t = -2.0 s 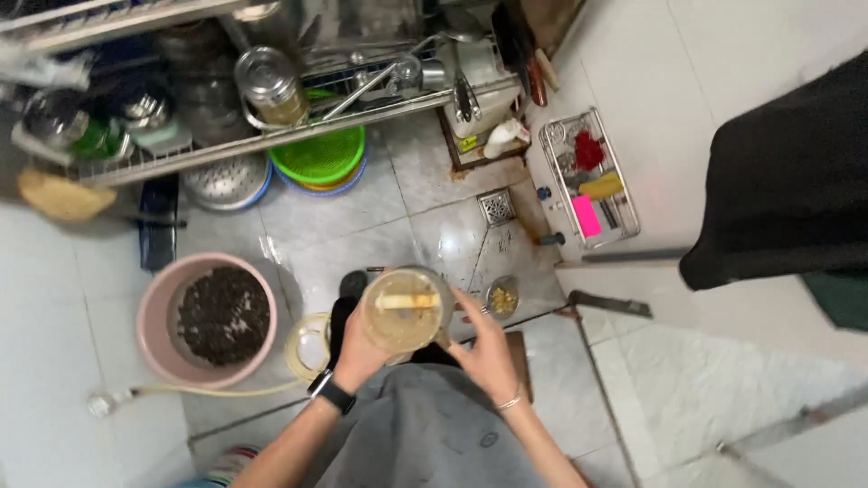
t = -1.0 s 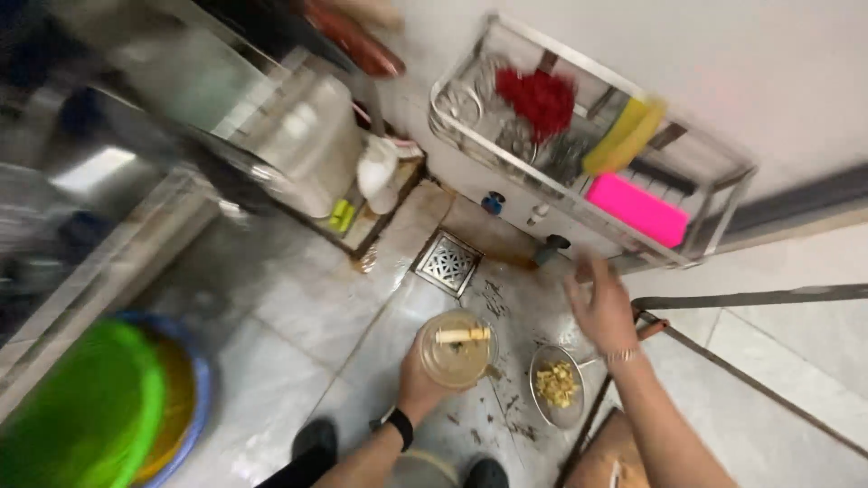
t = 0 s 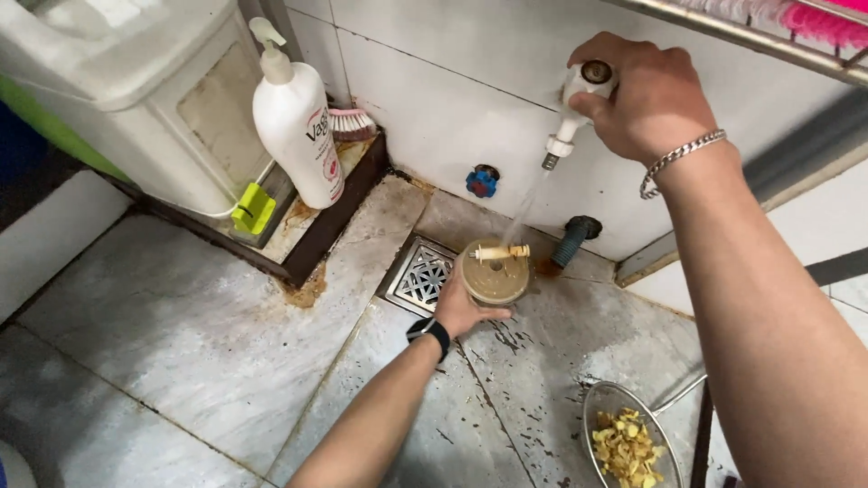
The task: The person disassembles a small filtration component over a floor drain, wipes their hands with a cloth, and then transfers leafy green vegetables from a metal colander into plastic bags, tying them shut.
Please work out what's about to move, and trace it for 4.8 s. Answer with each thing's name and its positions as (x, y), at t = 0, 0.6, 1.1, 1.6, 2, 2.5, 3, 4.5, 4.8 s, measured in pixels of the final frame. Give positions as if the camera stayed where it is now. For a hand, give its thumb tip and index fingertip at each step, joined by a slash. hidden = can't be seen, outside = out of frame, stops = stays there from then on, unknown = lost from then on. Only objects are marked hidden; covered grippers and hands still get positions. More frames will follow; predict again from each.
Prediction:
round beige plastic lid: (495, 270) (496, 272) (496, 272) (496, 272) (496, 272) (496, 272) (496, 272) (487, 268) (471, 222)
cream chopper blade shaft: (500, 252) (504, 252) (500, 234) (501, 237) (489, 235) (485, 226) (474, 217) (443, 299) (436, 257)
left hand: (513, 316)/(474, 248) (497, 265)/(496, 247) (502, 209)/(492, 206) (500, 211)/(503, 204) (477, 208)/(485, 221) (461, 209)/(479, 221) (454, 204)/(464, 205) (464, 272)/(457, 276) (450, 227)/(446, 234)
right hand: (580, 96)/(578, 68) (556, 154)/(551, 163) (517, 189)/(515, 193) (514, 188)/(510, 192) (515, 183)/(512, 196) (508, 176)/(504, 190) (515, 180)/(513, 194) (515, 187)/(509, 204) (516, 197)/(515, 210)

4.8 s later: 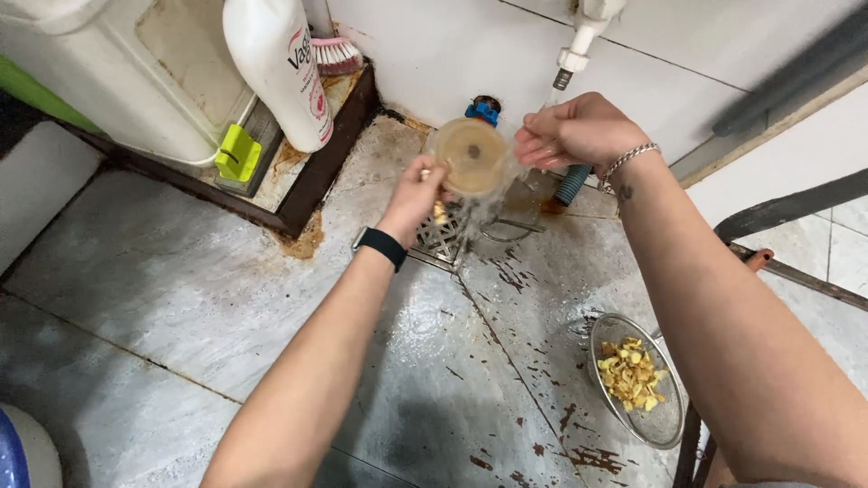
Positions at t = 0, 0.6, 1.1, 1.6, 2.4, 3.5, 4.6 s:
round beige plastic lid: (471, 156) (402, 205) (399, 206) (402, 210) (403, 212) (406, 210) (419, 215)
cream chopper blade shaft: (434, 198) (370, 233) (367, 237) (367, 240) (368, 240) (375, 241) (385, 246)
metal spoon: (517, 225) (517, 225) (517, 225) (517, 225) (517, 225) (511, 176) hidden
left hand: (448, 165)/(443, 173) (390, 205)/(383, 219) (387, 207)/(381, 219) (388, 211)/(383, 223) (390, 215)/(384, 225) (396, 213)/(391, 225) (402, 217)/(397, 229)
right hand: (520, 122)/(518, 139) (523, 146)/(545, 157) (533, 166)/(541, 174) (559, 168)/(565, 169) (505, 173)/(511, 201) (522, 185)/(535, 194) (489, 157)/(501, 154)

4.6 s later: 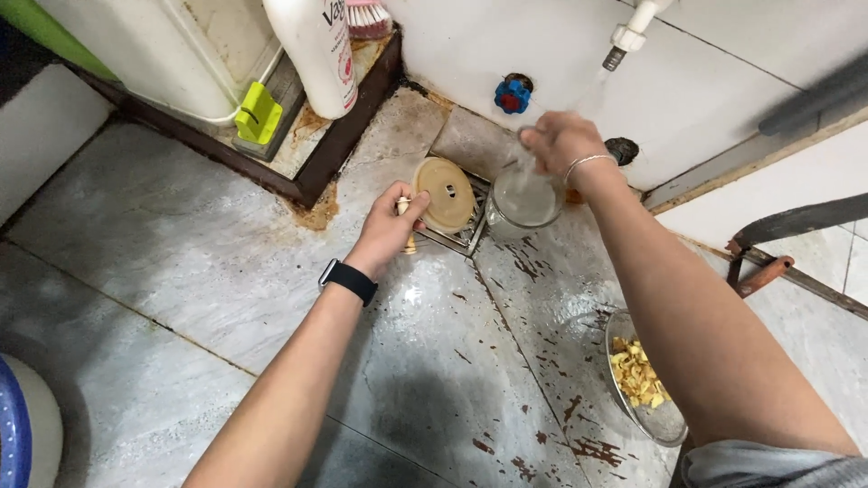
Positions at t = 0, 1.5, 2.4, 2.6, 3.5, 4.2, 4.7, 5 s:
clear glass chopper jar: (523, 202) (481, 196) (504, 176) (518, 172) (498, 218) (644, 189) (813, 320) (828, 343)
round beige plastic lid: (445, 194) (366, 185) (363, 185) (349, 184) (336, 178) (490, 197) (614, 236) (652, 194)
cream chopper blade shaft: (406, 224) (355, 229) (348, 230) (338, 230) (326, 224) (445, 180) (524, 198) (555, 193)
metal spoon: hidden (547, 202) (549, 179) (567, 153) (566, 226) (698, 189) (867, 354) (867, 384)
left hand: (426, 195)/(419, 207) (352, 188)/(350, 199) (345, 190)/(344, 205) (332, 189)/(333, 202) (318, 179)/(320, 193) (471, 184)/(455, 185) (566, 201)/(542, 206) (587, 168)/(579, 176)
right hand: (519, 140)/(531, 137) (514, 161)/(522, 176) (528, 185)/(525, 173) (546, 162)/(547, 148) (532, 182)/(534, 200) (662, 186)/(675, 180) (809, 317)/(826, 320) (822, 348)/(833, 352)

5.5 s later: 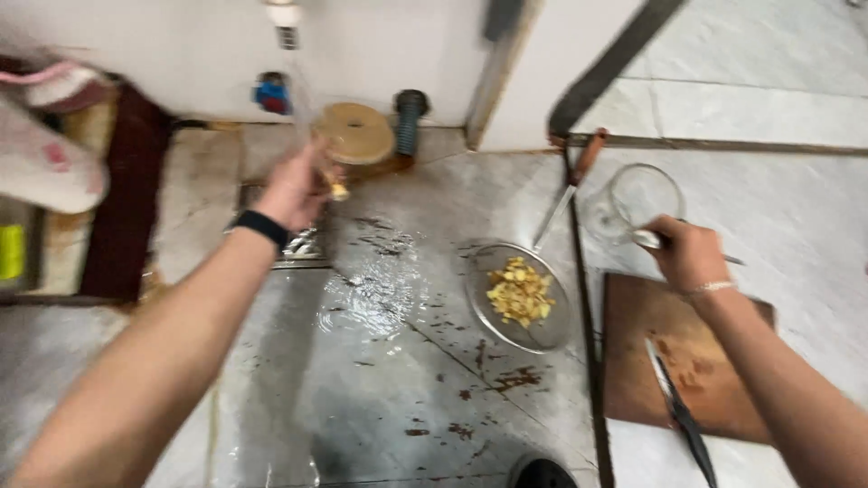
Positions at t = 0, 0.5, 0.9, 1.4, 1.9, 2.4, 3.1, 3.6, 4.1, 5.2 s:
round beige plastic lid: (353, 133) (343, 132) (283, 119) (315, 132) (382, 214) (378, 227) stops
cream chopper blade shaft: (332, 182) (327, 179) (308, 172) (345, 170) (365, 163) (326, 155) (342, 155) (331, 151) (319, 157) (334, 149)
metal spoon: (682, 248) (474, 186) (366, 176) (400, 183) (431, 183) (379, 184) (389, 172) (385, 155) (385, 156) (390, 160)
left hand: (327, 135)/(326, 147) (319, 131)/(319, 136) (274, 129)/(287, 137) (303, 139)/(301, 156) (377, 233)/(376, 232) (301, 154)/(309, 144) (330, 138)/(322, 166) (320, 133)/(315, 163) (330, 167)/(337, 164) (327, 150)/(334, 156)
right hand: (644, 241)/(643, 230) (420, 198)/(423, 197) (317, 186)/(335, 178) (363, 180)/(369, 167) (386, 161)/(401, 183) (341, 143)/(345, 164) (342, 146)/(361, 169) (329, 140)/(360, 160) (327, 134)/(358, 159) (340, 128)/(363, 157)

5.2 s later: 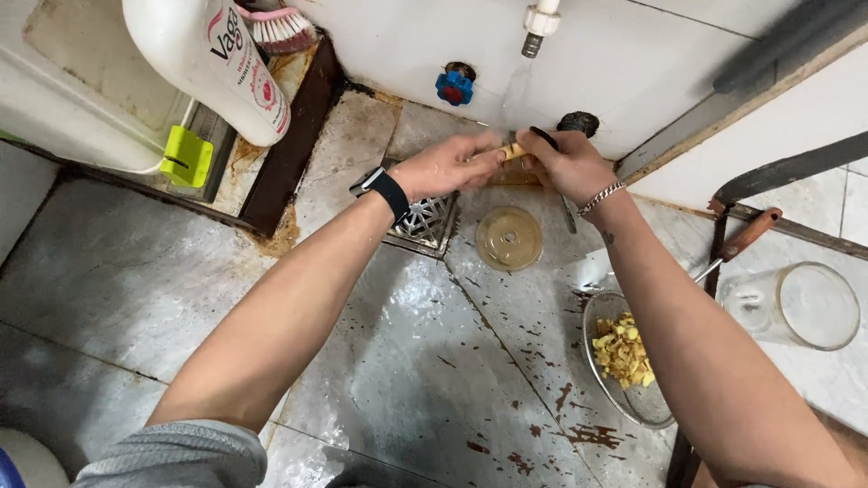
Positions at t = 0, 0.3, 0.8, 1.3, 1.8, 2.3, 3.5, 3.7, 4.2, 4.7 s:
metal spoon: (557, 180) (561, 182) (562, 172) (555, 159) (550, 155) (550, 154) (533, 157) (545, 160) (542, 170) (540, 179)
left hand: (499, 152)/(503, 160) (503, 152)/(504, 165) (494, 140)/(492, 166) (504, 143)/(508, 166) (497, 147)/(501, 155) (495, 143)/(500, 155) (485, 122)/(497, 130) (494, 137)/(501, 147) (490, 132)/(498, 133) (498, 154)/(499, 145)
right hand: (519, 134)/(529, 169) (521, 134)/(532, 169) (523, 126)/(530, 152) (511, 147)/(524, 139) (503, 166)/(514, 142) (507, 160)/(520, 156) (526, 134)/(540, 146) (527, 153)/(541, 147) (532, 173)/(532, 150) (542, 172)/(520, 163)

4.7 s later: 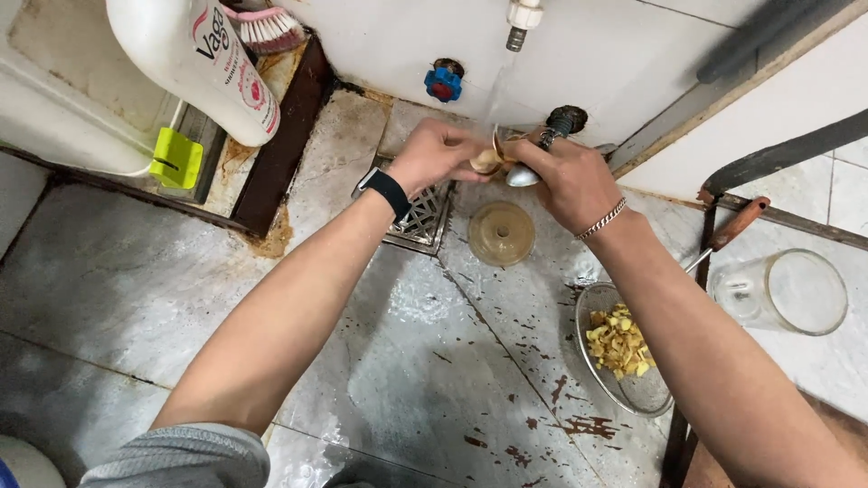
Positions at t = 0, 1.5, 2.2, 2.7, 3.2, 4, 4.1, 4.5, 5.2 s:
cream chopper blade shaft: (488, 159) (484, 170) (468, 149) (475, 130) (474, 123) (493, 124) (496, 130) (493, 134) (490, 135)
metal spoon: (529, 174) (552, 160) (539, 173) (510, 180) (513, 177) (528, 172) (533, 169) (549, 144) (549, 136)
left hand: (487, 149)/(488, 141) (481, 149)/(473, 168) (455, 127)/(459, 149) (456, 111)/(462, 117) (452, 113)/(460, 115) (469, 135)/(473, 120) (477, 130)/(472, 127) (471, 135)/(475, 139) (481, 125)/(474, 137)
right hand: (531, 167)/(509, 158) (497, 125)/(502, 147) (496, 156)/(486, 145) (488, 136)/(495, 154) (486, 142)/(483, 146) (511, 129)/(499, 139) (524, 125)/(511, 136) (499, 139)/(516, 113) (525, 121)/(528, 119)

